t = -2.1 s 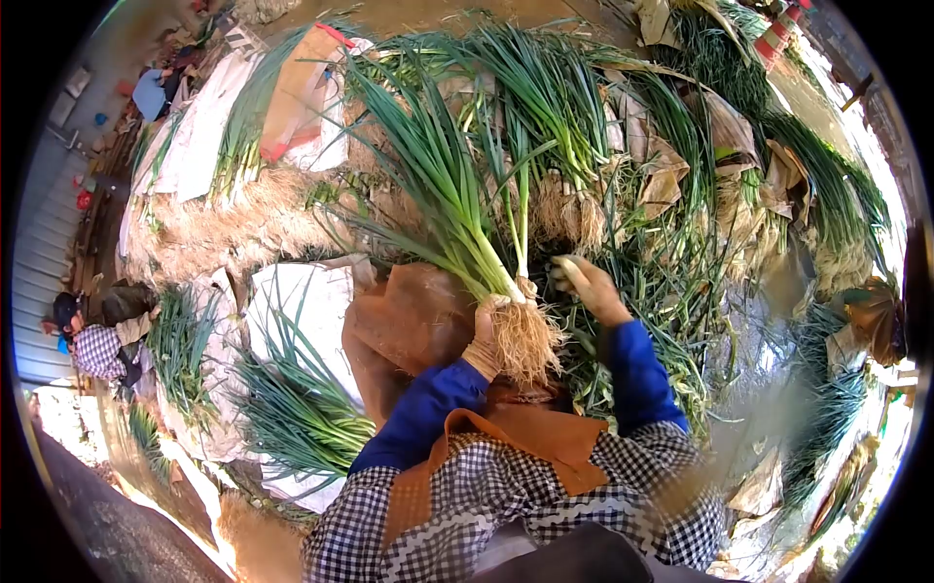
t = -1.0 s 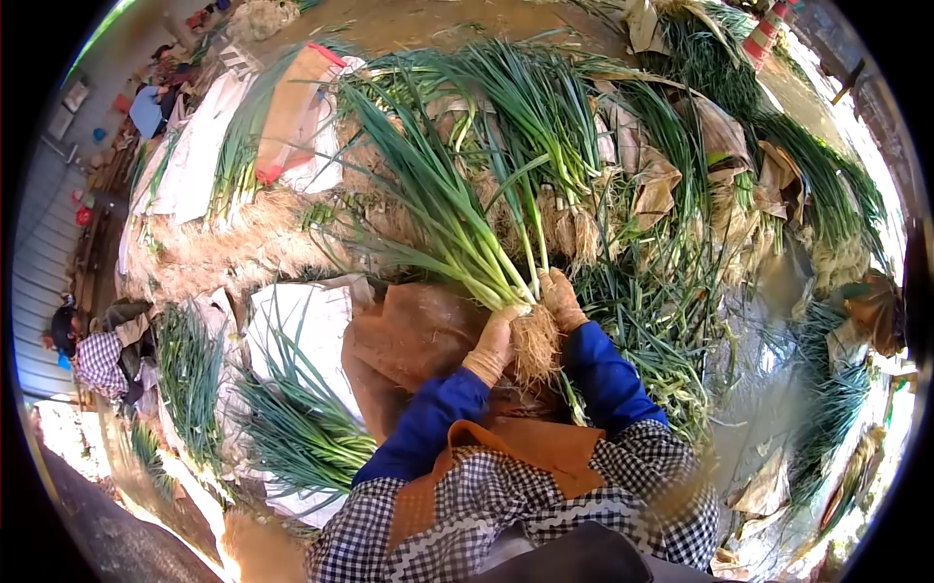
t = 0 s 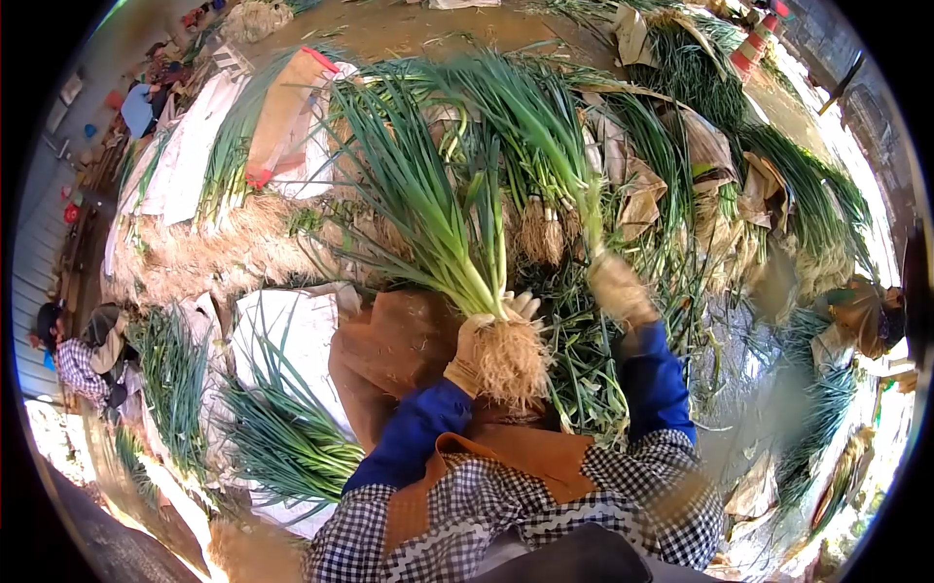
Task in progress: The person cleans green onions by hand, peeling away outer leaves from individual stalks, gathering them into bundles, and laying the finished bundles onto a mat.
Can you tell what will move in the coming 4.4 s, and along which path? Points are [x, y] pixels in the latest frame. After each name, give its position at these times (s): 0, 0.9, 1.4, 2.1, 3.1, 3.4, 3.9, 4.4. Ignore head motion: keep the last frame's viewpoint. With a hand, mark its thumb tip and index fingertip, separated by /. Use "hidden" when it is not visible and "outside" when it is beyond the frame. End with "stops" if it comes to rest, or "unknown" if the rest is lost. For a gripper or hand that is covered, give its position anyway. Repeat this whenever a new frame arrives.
large bunch of green onions: [458, 255] [476, 261] [466, 264] [465, 250] [483, 261] [468, 258] stops
left hand: [490, 315]/[512, 298] [505, 322]/[532, 312] [498, 321]/[522, 323] [487, 316]/[518, 299] [506, 325]/[533, 320] [481, 315]/[513, 307] [495, 322]/[521, 311] [493, 318]/[528, 310]
right hand: [613, 261]/[598, 254] [599, 333]/[610, 332] [546, 299]/[549, 313] [544, 297]/[543, 316] [561, 314]/[569, 312] [656, 342]/[658, 341] [549, 302]/[552, 314] [563, 274]/[554, 294]

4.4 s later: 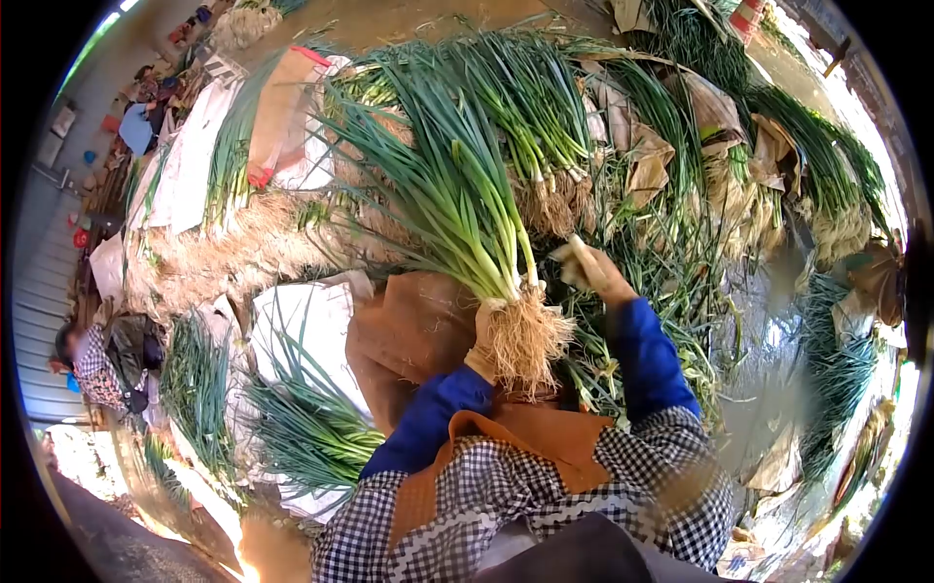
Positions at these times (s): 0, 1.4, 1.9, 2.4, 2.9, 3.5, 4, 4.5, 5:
large bunch of green onions: [474, 238] [467, 233] [471, 233] [483, 235] [493, 234] [494, 236] [467, 148] [461, 165] [425, 266]
left hand: [501, 294]/[537, 284] [487, 297]/[516, 285] [491, 298]/[525, 283] [491, 298]/[529, 288] [500, 297]/[530, 267] [494, 275]/[520, 244] [357, 107]/[397, 67] [347, 140]/[384, 108] [341, 281]/[392, 264]
right hand: [571, 245]/[564, 267] [555, 341]/[553, 332] [550, 320]/[555, 318] [552, 307]/[553, 304] [563, 287]/[566, 289] [552, 339]/[544, 323] [548, 195]/[543, 171] [587, 317]/[587, 302] [532, 264]/[421, 272]

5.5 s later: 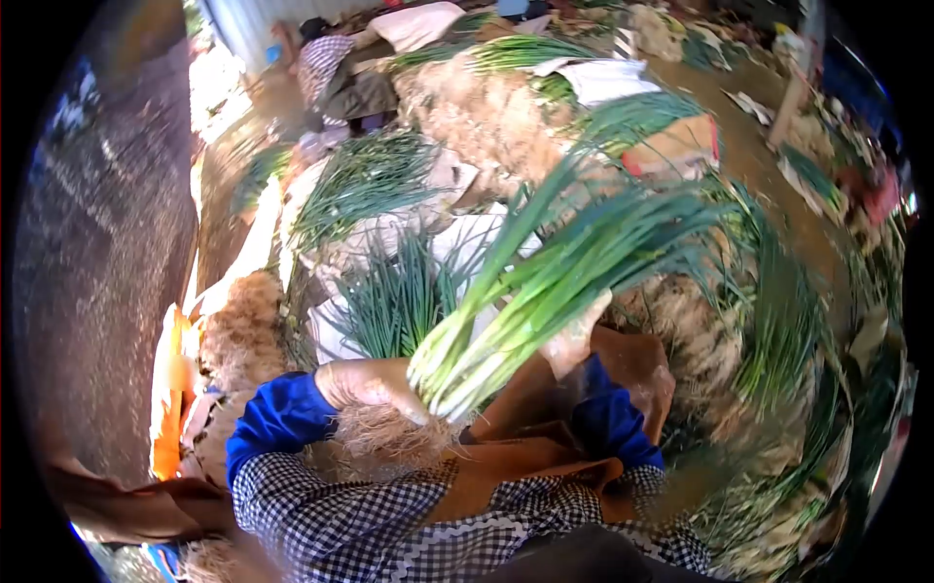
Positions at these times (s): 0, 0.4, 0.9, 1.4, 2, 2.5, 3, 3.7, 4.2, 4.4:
large bunch of green onions: [518, 313] [361, 277] [401, 347] [418, 338] [466, 321] stops
small bunch of green onions: hidden hidden hidden hidden [763, 360] [722, 394] [718, 401] [718, 395] [716, 399] [712, 401]
left hand: [426, 426]/[464, 396] [376, 340]/[389, 325] [418, 403]/[429, 401] [428, 400]/[418, 385] [682, 358]/[686, 349] [679, 438]/[681, 444] [681, 430]/[682, 437] [668, 450]/[673, 439] [673, 457]/[678, 446] [680, 440]/[675, 448]
right hand: [612, 290]/[553, 256] [457, 214]/[459, 216] [650, 288]/[637, 290] [709, 415]/[704, 412] [749, 387]/[756, 384] [713, 409]/[700, 410] [691, 489]/[694, 501] [704, 403]/[700, 417] [716, 398]/[731, 389] [694, 418]/[700, 418]

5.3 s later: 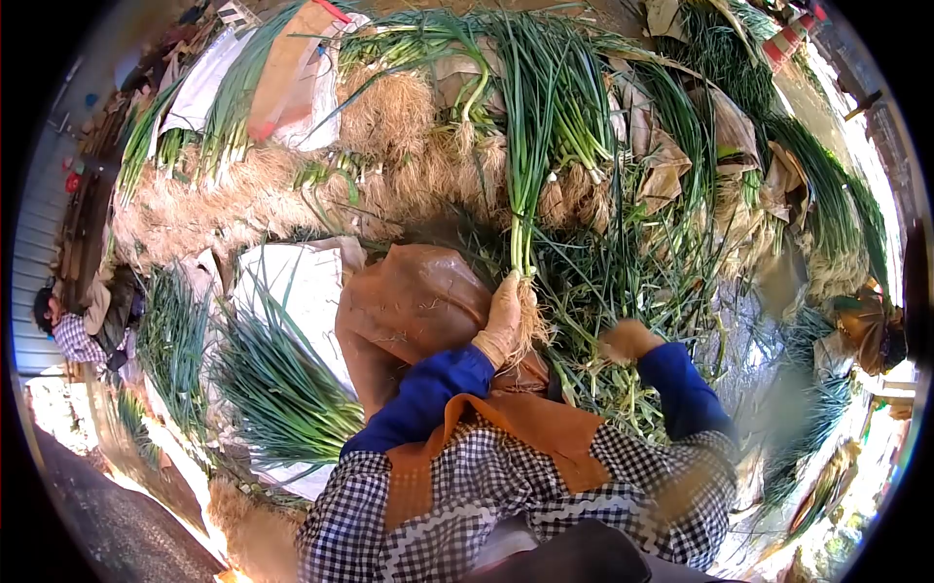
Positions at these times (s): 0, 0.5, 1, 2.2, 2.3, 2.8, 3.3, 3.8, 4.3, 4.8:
small bunch of green onions: [522, 216] [531, 218] [524, 211] [476, 170] [460, 167] [503, 221] stops
left hand: [513, 275]/[531, 275] [526, 282]/[540, 289] [530, 293]/[536, 292] [472, 209]/[470, 230] [467, 208]/[472, 221] [550, 287]/[549, 273] [540, 284]/[533, 272] [526, 275]/[532, 269] [517, 276]/[523, 270] [535, 279]/[542, 274]
right hand: [605, 352]/[608, 346] [709, 172]/[699, 188] [540, 272]/[530, 269] [585, 168]/[595, 170] [612, 166]/[597, 172] [557, 235]/[570, 246] [541, 243]/[559, 246] [643, 307]/[634, 323] [528, 249]/[524, 254] [531, 223]/[536, 201]

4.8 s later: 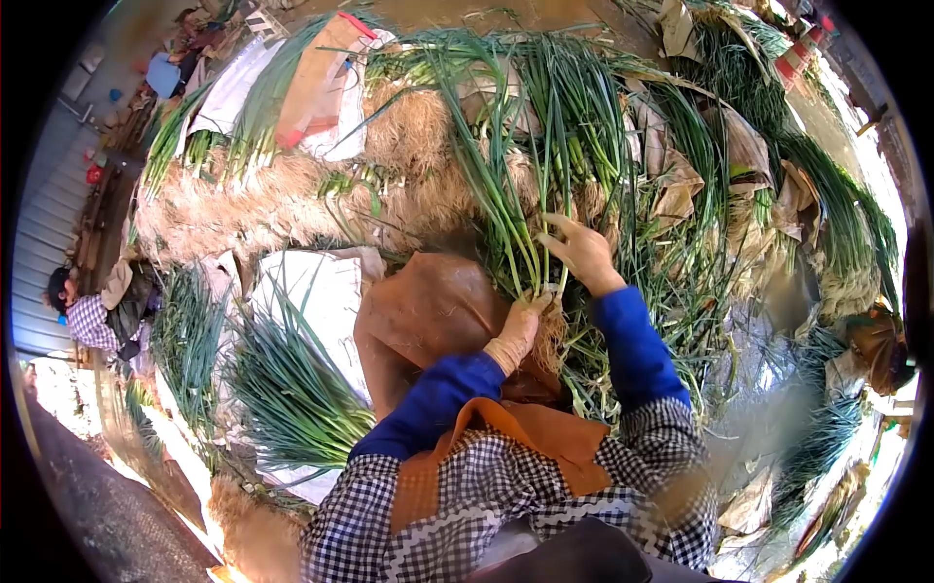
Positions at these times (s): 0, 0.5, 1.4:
small bunch of green onions: [520, 236] [518, 233] [500, 219]
left hand: [549, 292]/[556, 288] [546, 297]/[553, 291] [533, 276]/[535, 261]
right hand: [546, 238]/[551, 217] [707, 159]/[703, 162] [605, 172]/[614, 171]

